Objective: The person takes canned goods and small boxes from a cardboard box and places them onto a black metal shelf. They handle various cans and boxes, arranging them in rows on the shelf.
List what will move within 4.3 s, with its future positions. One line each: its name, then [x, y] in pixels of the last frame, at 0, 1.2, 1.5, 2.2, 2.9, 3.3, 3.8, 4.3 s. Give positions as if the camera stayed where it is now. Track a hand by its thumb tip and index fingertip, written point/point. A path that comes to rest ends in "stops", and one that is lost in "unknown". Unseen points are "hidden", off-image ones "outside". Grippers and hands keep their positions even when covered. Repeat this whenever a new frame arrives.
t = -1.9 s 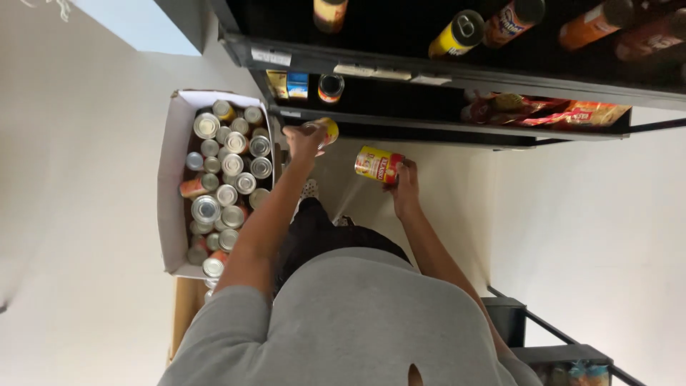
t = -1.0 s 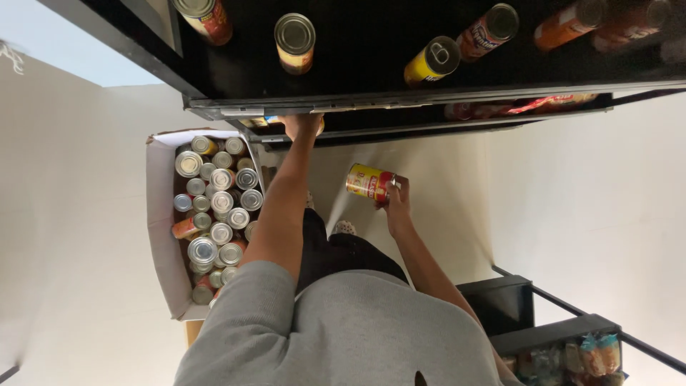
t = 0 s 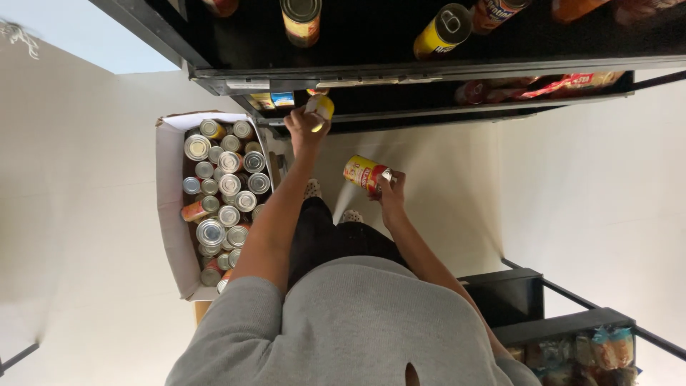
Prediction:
yellow and red can: [318, 110] [336, 96] [336, 96] [338, 95] [341, 83] [341, 83] hidden hidden
yellow and red can: [367, 175] [380, 186] [345, 195] [319, 186] [343, 133] [348, 99] [346, 88] [344, 87]
left hand: [329, 123]/[302, 106] [334, 153]/[328, 146] [327, 181]/[339, 187] [300, 182]/[313, 181] [320, 126]/[339, 131] [340, 122]/[331, 116] [336, 121]/[329, 115] [334, 126]/[331, 123]
right hand: [381, 175]/[387, 171] [384, 187]/[397, 177] [346, 194]/[353, 173] [331, 104]/[351, 79] [339, 152]/[343, 122] [335, 116]/[350, 95] [335, 100]/[349, 76] [334, 98]/[344, 78]

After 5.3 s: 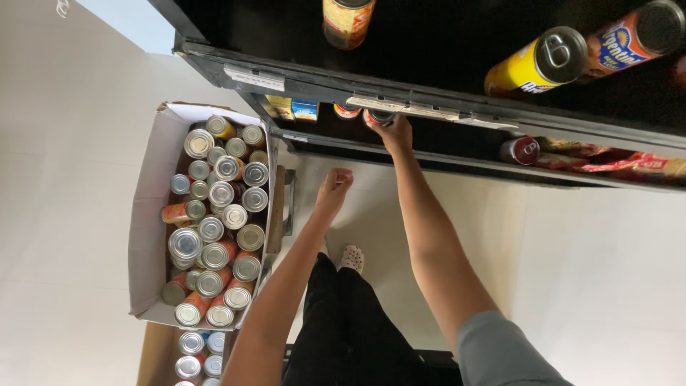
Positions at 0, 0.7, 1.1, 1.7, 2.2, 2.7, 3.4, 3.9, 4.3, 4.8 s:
yellow and red can: [378, 118] [407, 56] stops
yellow and red can with white panel: [187, 359] [187, 359] [187, 359] [187, 359] [187, 359] [173, 349] [182, 325] [190, 325] [177, 334] [179, 296]
yellow and red can with white panel: outside outside outside outside hidden hidden hidden hidden [171, 354] [137, 344]
left hand: [350, 177]/[349, 174] [322, 268]/[318, 259] [248, 365]/[243, 359] [231, 336]/[202, 338] [244, 323]/[223, 313] [209, 337]/[184, 346] [212, 327]/[189, 324] [217, 327]/[196, 325] [216, 337]/[200, 345] [165, 348]/[183, 321]
right hand: [368, 122]/[387, 112] [328, 271]/[327, 261] [282, 321]/[268, 316] [203, 342]/[192, 344] [208, 345]/[201, 346] [216, 324]/[208, 326] [217, 322]/[198, 312] [225, 321]/[207, 309] [214, 334]/[188, 326] [208, 270]/[216, 256]

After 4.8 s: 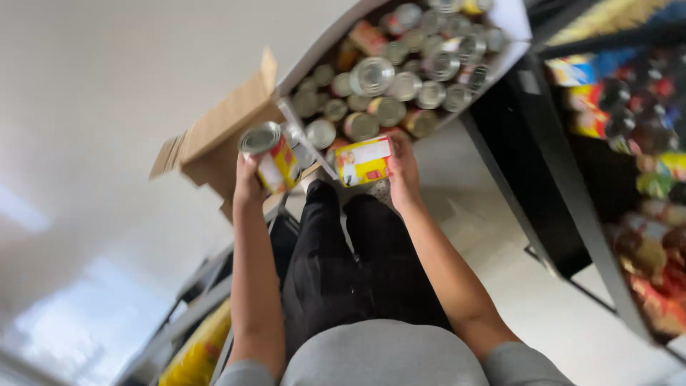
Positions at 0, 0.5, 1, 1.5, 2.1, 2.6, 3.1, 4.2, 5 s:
yellow and red can with white panel: [364, 161] [610, 294] [610, 241] [645, 229] [497, 214] [418, 203] [469, 203] [680, 194] outside
yellow and red can with white panel: [270, 158] [571, 329] [567, 242] [599, 244] [454, 223] [387, 208] [422, 193] [661, 161] [682, 152]
left hand: [252, 162]/[265, 137] [541, 333]/[567, 294] [564, 205]/[570, 208] [586, 220]/[591, 209] [452, 194]/[459, 198] [366, 170]/[401, 177] [421, 156]/[430, 167] [676, 169]/[677, 124] [682, 163]/outside
right hand: [397, 156]/[389, 134] [562, 280]/[591, 252] [675, 266]/[664, 235] outside [505, 230]/[484, 200] [417, 200]/[414, 180] [470, 198]/[451, 187] [648, 187]/outside [684, 115]/outside

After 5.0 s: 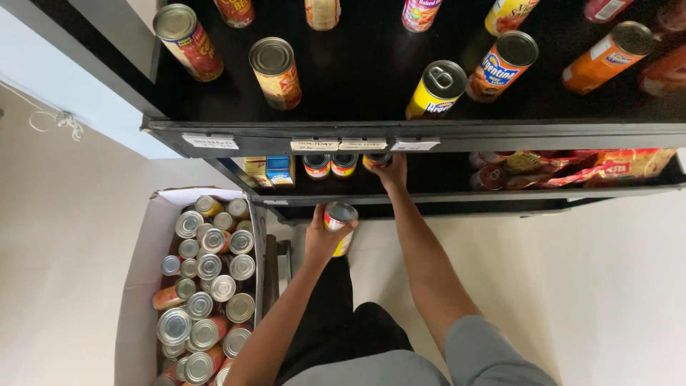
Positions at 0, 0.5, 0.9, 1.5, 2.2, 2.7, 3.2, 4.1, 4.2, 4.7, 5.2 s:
yellow and red can with white panel: [340, 227] [344, 223] [348, 210] [382, 176] [367, 150] stops
left hand: [356, 224]/[328, 205] [359, 218]/[335, 204] [360, 209]/[342, 190] [375, 210]/[369, 196] [338, 324]/[335, 321] [330, 361]/[326, 352] [324, 257]/[324, 253] [328, 206]/[328, 203] [329, 206]/[329, 203] [329, 206]/[329, 203] [340, 198]/[341, 196]
right hand: [365, 167]/[382, 148] [374, 160]/[389, 153] [383, 170]/[380, 158] [374, 182]/[391, 167] [361, 319]/[364, 297] [353, 363]/[349, 353] [378, 232]/[375, 217] [382, 146]/[383, 150] [370, 160]/[379, 149] [358, 157]/[384, 133] [371, 161]/[385, 144]

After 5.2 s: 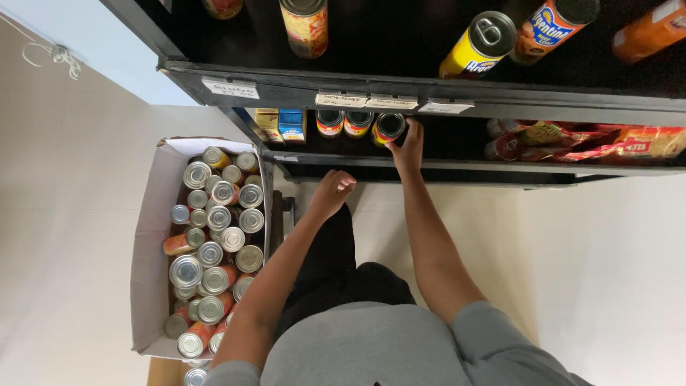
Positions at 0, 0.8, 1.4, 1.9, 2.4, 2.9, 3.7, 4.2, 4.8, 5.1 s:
yellow and red can with white panel: [388, 129] [340, 170] stops
blue and white milk can: hidden hidden hidden [233, 325] [233, 325] [231, 338] outside [244, 368] [302, 372] [303, 360]
blue and white milk can: [193, 372] [193, 372] [193, 372] [193, 372] [193, 372] [182, 382] outside outside outside outside
left hand: [353, 184]/[353, 182] [365, 175]/[366, 142] [299, 352]/[295, 326] outside outside [198, 366]/[175, 361] outside outside outside/[280, 383] outside/[279, 370]
right hand: [387, 144]/[405, 126] [375, 153]/[410, 124] [313, 329]/[306, 301] [264, 381]/[245, 366] outside outside outside outside/[219, 382] outside/[297, 381] outside

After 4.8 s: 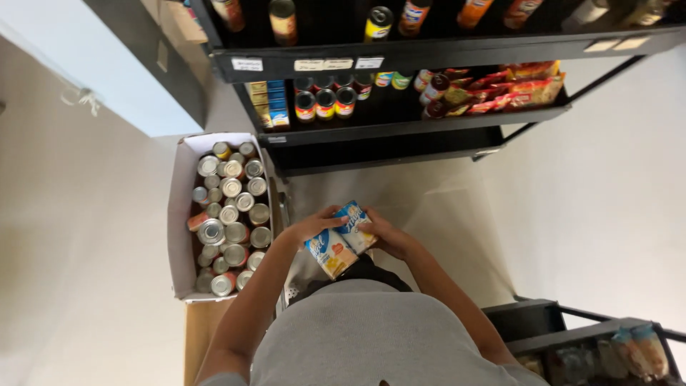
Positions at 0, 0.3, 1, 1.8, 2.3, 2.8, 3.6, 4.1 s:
blue and white milk can: [356, 226] [356, 214] [356, 186] [383, 160] [399, 145] [413, 96] [390, 92] [390, 92]
blue and white milk can: [330, 253] [324, 251] [350, 214] [387, 198] [373, 171] [358, 151] [384, 146] [412, 149]
left hand: [346, 218]/[344, 212] [337, 216]/[341, 206] [347, 183]/[347, 177] [395, 171]/[389, 150] [380, 146]/[376, 142] [352, 137]/[351, 136] [390, 127]/[376, 116] [418, 158]/[396, 148]
right hand: [362, 222]/[357, 210] [330, 233]/[306, 217] [497, 221]/[454, 224] [434, 156]/[430, 151] [404, 157]/[401, 142] [405, 109]/[423, 88] [388, 159]/[383, 134] [416, 161]/[427, 148]

